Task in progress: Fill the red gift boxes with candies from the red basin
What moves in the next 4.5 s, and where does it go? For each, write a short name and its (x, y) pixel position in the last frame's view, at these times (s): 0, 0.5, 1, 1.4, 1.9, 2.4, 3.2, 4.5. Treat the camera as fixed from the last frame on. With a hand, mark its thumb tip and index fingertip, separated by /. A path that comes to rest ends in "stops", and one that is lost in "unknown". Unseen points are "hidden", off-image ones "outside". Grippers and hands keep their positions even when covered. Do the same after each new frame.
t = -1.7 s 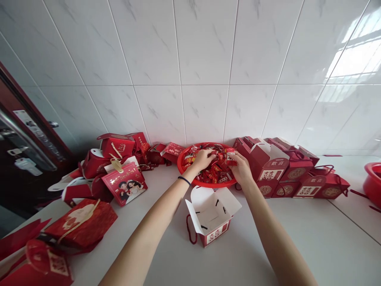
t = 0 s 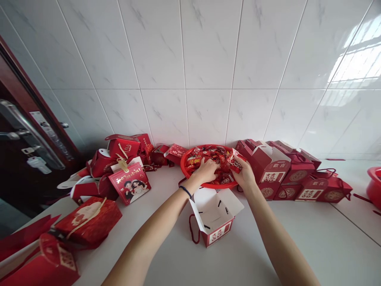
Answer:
bunch of red wrapped candies: (235, 161) (233, 161) (232, 161) (233, 160) (234, 159) (231, 159) (230, 156) (211, 187)
small orange-red wrapped candy: hidden (219, 155) (221, 156) (225, 157) (225, 157) (222, 160) (218, 159) (207, 214)
red candy packet with round white label: hidden hidden hidden hidden (210, 168) (210, 163) (211, 161) (205, 158)
left hand: (216, 176)/(219, 175) (218, 151)/(222, 152) (219, 153)/(221, 152) (221, 154)/(223, 155) (212, 174)/(212, 164) (213, 163)/(214, 157) (213, 167)/(211, 159) (201, 159)/(203, 156)
right hand: (232, 155)/(234, 154) (230, 155)/(231, 152) (229, 154)/(230, 152) (224, 160)/(228, 154) (227, 158)/(231, 155) (224, 158)/(225, 156) (220, 156)/(222, 153) (206, 194)/(211, 187)

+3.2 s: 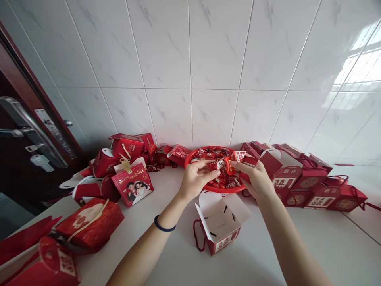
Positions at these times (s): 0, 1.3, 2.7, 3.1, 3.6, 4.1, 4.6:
bunch of red wrapped candies: (241, 160) (219, 194) (216, 232) stops
small orange-red wrapped candy: (228, 164) (215, 222) hidden hidden hidden hidden hidden
red candy packet with round white label: (218, 164) (213, 161) (213, 169) (214, 170) (218, 173) stops
red candy packet with square white pattern: hidden hidden (239, 183) (229, 180) (226, 176) (228, 181) hidden
left hand: (222, 172)/(219, 162) (209, 162)/(210, 159) (209, 170)/(216, 168) (213, 172)/(220, 170) (221, 176)/(212, 187) (218, 175)/(217, 179) (215, 174)/(217, 162)
right hand: (230, 161)/(231, 157) (213, 200)/(219, 193) (229, 171)/(232, 174) (226, 169)/(229, 172) (230, 167)/(229, 169) (232, 175)/(232, 174) (227, 178)/(228, 180)

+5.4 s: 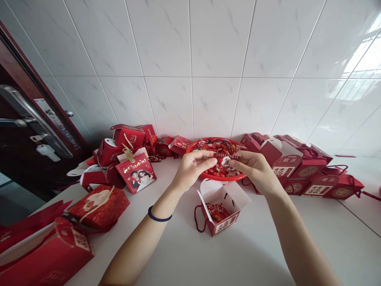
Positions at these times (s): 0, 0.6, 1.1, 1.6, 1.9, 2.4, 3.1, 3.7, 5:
red gift box with white lining and cord handles: (221, 211) (221, 211) (221, 211) (221, 211) (221, 211) (221, 211) (221, 211) (220, 212) (212, 204)
red candy packet with round white label: (224, 160) (221, 158) (220, 161) (221, 160) (223, 160) (225, 178) (213, 206) stops
left hand: (218, 160)/(216, 155) (221, 162)/(219, 157) (225, 168)/(224, 163) (223, 164)/(223, 159) (220, 161)/(218, 157) (213, 163)/(214, 157) (211, 172)/(212, 177) (207, 194)/(205, 195) (205, 204)/(211, 178)
right hand: (228, 161)/(227, 164) (226, 161)/(225, 163) (222, 162)/(223, 167) (225, 159)/(223, 160) (227, 159)/(226, 161) (227, 172)/(226, 174) (225, 186)/(218, 189) (236, 192)/(242, 191) (228, 211)/(226, 193)

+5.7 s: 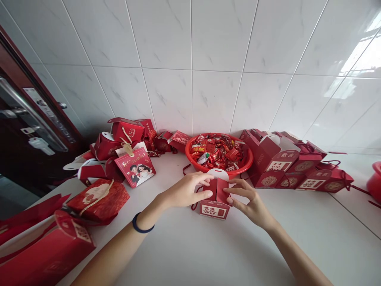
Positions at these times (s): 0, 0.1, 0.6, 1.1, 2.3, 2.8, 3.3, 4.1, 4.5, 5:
red gift box with white lining and cord handles: (215, 199) (215, 199) (215, 201) (215, 201) (216, 201) (217, 203) (216, 204) (216, 204) (216, 205) (227, 206)
left hand: (211, 194)/(217, 178) (209, 192)/(215, 182) (208, 193)/(203, 188) (209, 193)/(204, 187) (210, 188)/(206, 182) (215, 194)/(216, 179) (213, 199)/(216, 189) (213, 198)/(215, 184) (212, 197)/(215, 186) (228, 180)/(230, 167)
right hand: (227, 199)/(222, 191) (227, 198)/(221, 192) (225, 198)/(221, 196) (225, 198)/(221, 196) (230, 193)/(226, 186) (227, 196)/(226, 187) (230, 188)/(224, 187) (244, 190)/(240, 182) (224, 200)/(218, 197) (227, 179)/(227, 178)

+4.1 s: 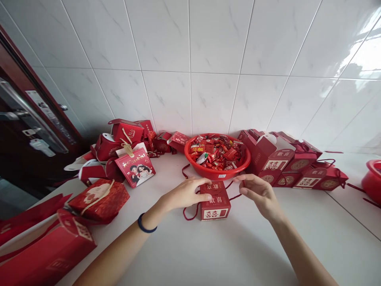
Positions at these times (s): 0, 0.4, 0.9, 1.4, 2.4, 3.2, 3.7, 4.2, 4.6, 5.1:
red gift box with white lining and cord handles: (214, 202) (214, 202) (222, 200) (235, 201) (349, 196) (324, 158) stops
left hand: (212, 197)/(213, 183) (210, 195)/(213, 185) (225, 178)/(227, 166) (242, 193)/(234, 164) (240, 220)/(238, 217) (236, 225)/(237, 226) stops
right hand: (241, 188)/(237, 180) (222, 199)/(217, 195) (224, 177)/(225, 177) (237, 172)/(240, 173) outside (330, 137)/(334, 135) (318, 140)/(318, 141) (314, 151)/(325, 149) (324, 150)/(320, 147) (348, 154)/(352, 150)

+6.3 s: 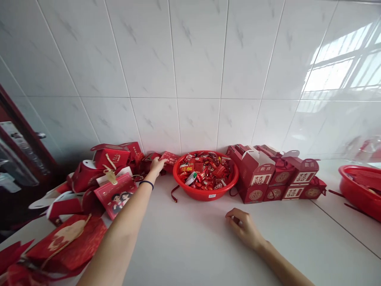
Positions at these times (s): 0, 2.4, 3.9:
orange-red patterned gift box with gold cord: (68, 243) hidden (204, 226)
right hand: (229, 217)/(226, 222) (228, 221)/(229, 227) (215, 212)/(212, 206)

